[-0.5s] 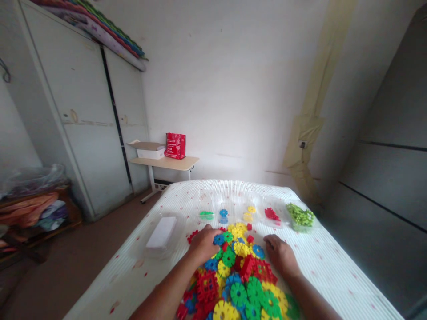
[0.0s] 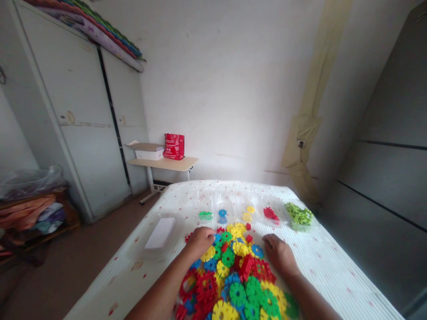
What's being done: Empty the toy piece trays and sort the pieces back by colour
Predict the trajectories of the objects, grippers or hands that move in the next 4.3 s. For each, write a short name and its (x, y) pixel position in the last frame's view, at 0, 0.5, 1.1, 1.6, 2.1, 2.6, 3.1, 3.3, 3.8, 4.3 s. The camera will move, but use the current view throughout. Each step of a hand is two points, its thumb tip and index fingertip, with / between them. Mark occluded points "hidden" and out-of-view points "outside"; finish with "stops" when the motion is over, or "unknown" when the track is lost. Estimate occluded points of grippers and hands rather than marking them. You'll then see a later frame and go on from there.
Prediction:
blue gear piece: (216, 239) (212, 239) (208, 238) (210, 236) (223, 214) stops
right hand: (268, 243)/(262, 242) (268, 243)/(262, 243) (268, 243)/(262, 243) (268, 244)/(262, 244) (268, 243)/(262, 244) (268, 244)/(262, 244) (266, 241)/(259, 240) (245, 233)/(238, 233) (230, 238)/(225, 233) (225, 241)/(218, 237)

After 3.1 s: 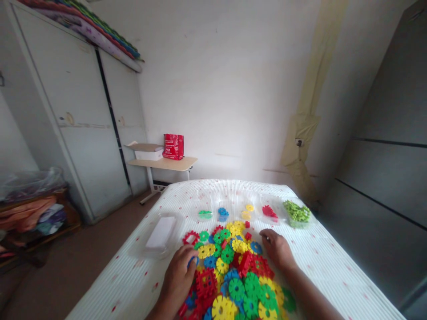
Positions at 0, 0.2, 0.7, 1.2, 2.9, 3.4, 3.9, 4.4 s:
green gear piece: (219, 238) (219, 238) (219, 238) (218, 237) (206, 210) stops
red square frame piece: (191, 238) (191, 238) (191, 238) (191, 238) (191, 238) (191, 238) (196, 236) (197, 244)
left hand: (194, 258)/(199, 257) (194, 258)/(200, 258) (193, 261)/(200, 259) (193, 260)/(200, 259) (208, 245)/(216, 243) (215, 241)/(218, 239) (191, 236)/(194, 239) (193, 246)/(197, 239)
right hand: (265, 237)/(258, 236) (243, 230)/(237, 230) (229, 236)/(225, 231) (224, 238)/(217, 235) (282, 238)/(280, 241) (283, 245)/(279, 247) stops

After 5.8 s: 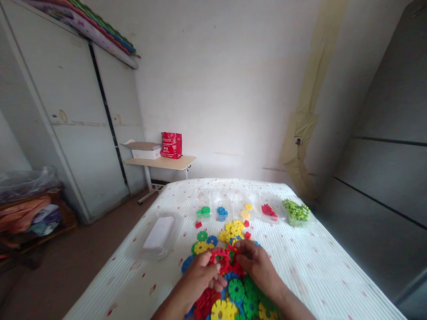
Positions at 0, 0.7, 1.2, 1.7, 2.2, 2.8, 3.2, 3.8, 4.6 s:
red square frame piece: (222, 260) (256, 231) (267, 207) stops
small red cube piece: (198, 224) (198, 224) (198, 224) (198, 224) (198, 224) (198, 224) (198, 224) (198, 224) (204, 237)
left hand: (223, 262)/(224, 258) (216, 256)/(214, 242) (199, 249)/(205, 241) (196, 253)/(202, 245) (197, 256)/(204, 247) (197, 256)/(204, 247) (196, 257)/(205, 248) (197, 241)/(205, 232) (202, 238)/(208, 238)
right hand: (238, 258)/(236, 254) (263, 228)/(262, 227) (264, 219)/(259, 219) (250, 227)/(244, 223) (251, 229)/(252, 233) (253, 234)/(250, 229) (271, 207)/(269, 199) (280, 242)/(277, 246) (277, 240)/(273, 242)

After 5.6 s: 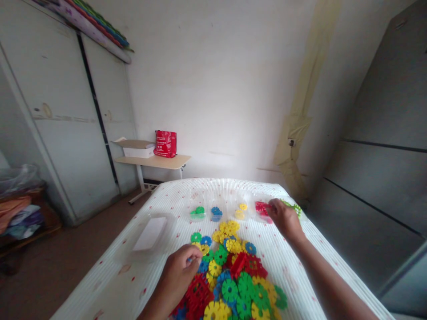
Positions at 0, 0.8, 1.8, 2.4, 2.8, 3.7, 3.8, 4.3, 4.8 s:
yellow gear piece: (233, 227) (232, 227) (243, 209) stops
blue gear piece: (250, 248) (250, 248) (250, 248) (250, 248) (250, 248) (257, 258) (258, 260) (221, 236) (209, 240)
left hand: (199, 258)/(203, 261) (193, 268)/(201, 262) (193, 269)/(201, 262) (193, 269)/(201, 262) (218, 256)/(225, 256) (253, 255)/(261, 254) (254, 256)/(263, 258) (218, 236)/(221, 237) (203, 242)/(207, 240)
right hand: (269, 209)/(268, 209) (228, 233)/(234, 224) (244, 212)/(243, 215) (260, 240)/(257, 244) (268, 241)/(265, 239) (275, 249)/(268, 235) stops

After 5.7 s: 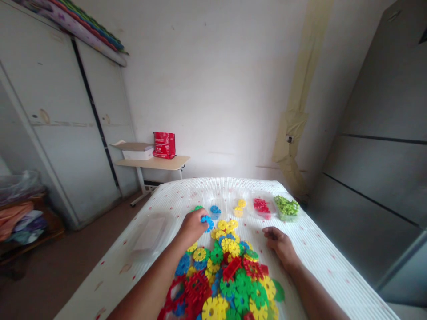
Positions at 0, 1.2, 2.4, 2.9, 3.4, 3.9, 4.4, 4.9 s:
blue gear piece: (208, 223) (218, 205) stops
blue gear piece: (206, 221) (214, 210) stops
pile of colourful toy pieces: (223, 275) (223, 273) (212, 281) (217, 283) (217, 282) (216, 269) (216, 276) (218, 280)
left hand: (204, 225)/(207, 223) (195, 265)/(193, 246) (189, 249)/(190, 241) (184, 305)/(180, 257) outside/(210, 294) (213, 295)/(224, 259) (213, 272)/(213, 251) (207, 267)/(208, 250)
right hand: (270, 244)/(264, 233) (226, 230)/(227, 223) (215, 247)/(209, 244) outside/(266, 263) (251, 318)/(241, 284) (241, 288)/(233, 262) (239, 256)/(235, 245) (249, 247)/(246, 248)

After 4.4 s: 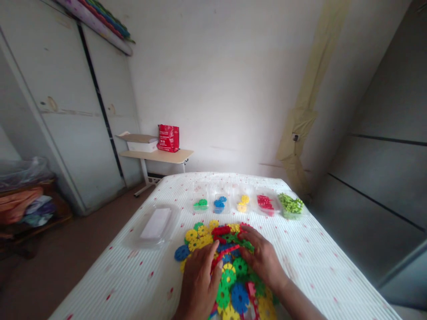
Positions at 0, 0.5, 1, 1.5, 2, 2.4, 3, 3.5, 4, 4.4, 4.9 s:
pile of colourful toy pieces: (228, 266) (232, 272) (232, 251) stops
red toothed piece: (221, 231) (221, 231) (221, 231) (221, 231) (221, 231) (221, 231) (221, 225) (264, 195) (265, 200) stops
left hand: (218, 263)/(218, 243) (211, 257)/(213, 241) (202, 250)/(203, 234) (199, 248)/(201, 234) stops
right hand: (243, 249)/(239, 238) (253, 241)/(250, 241) (253, 242)/(250, 244) (252, 242)/(250, 244) (244, 231)/(240, 225) (236, 230)/(231, 225) (224, 233)/(223, 229) (268, 198)/(265, 192) (264, 225)/(261, 226) (246, 231)/(249, 221) (248, 232)/(250, 223)

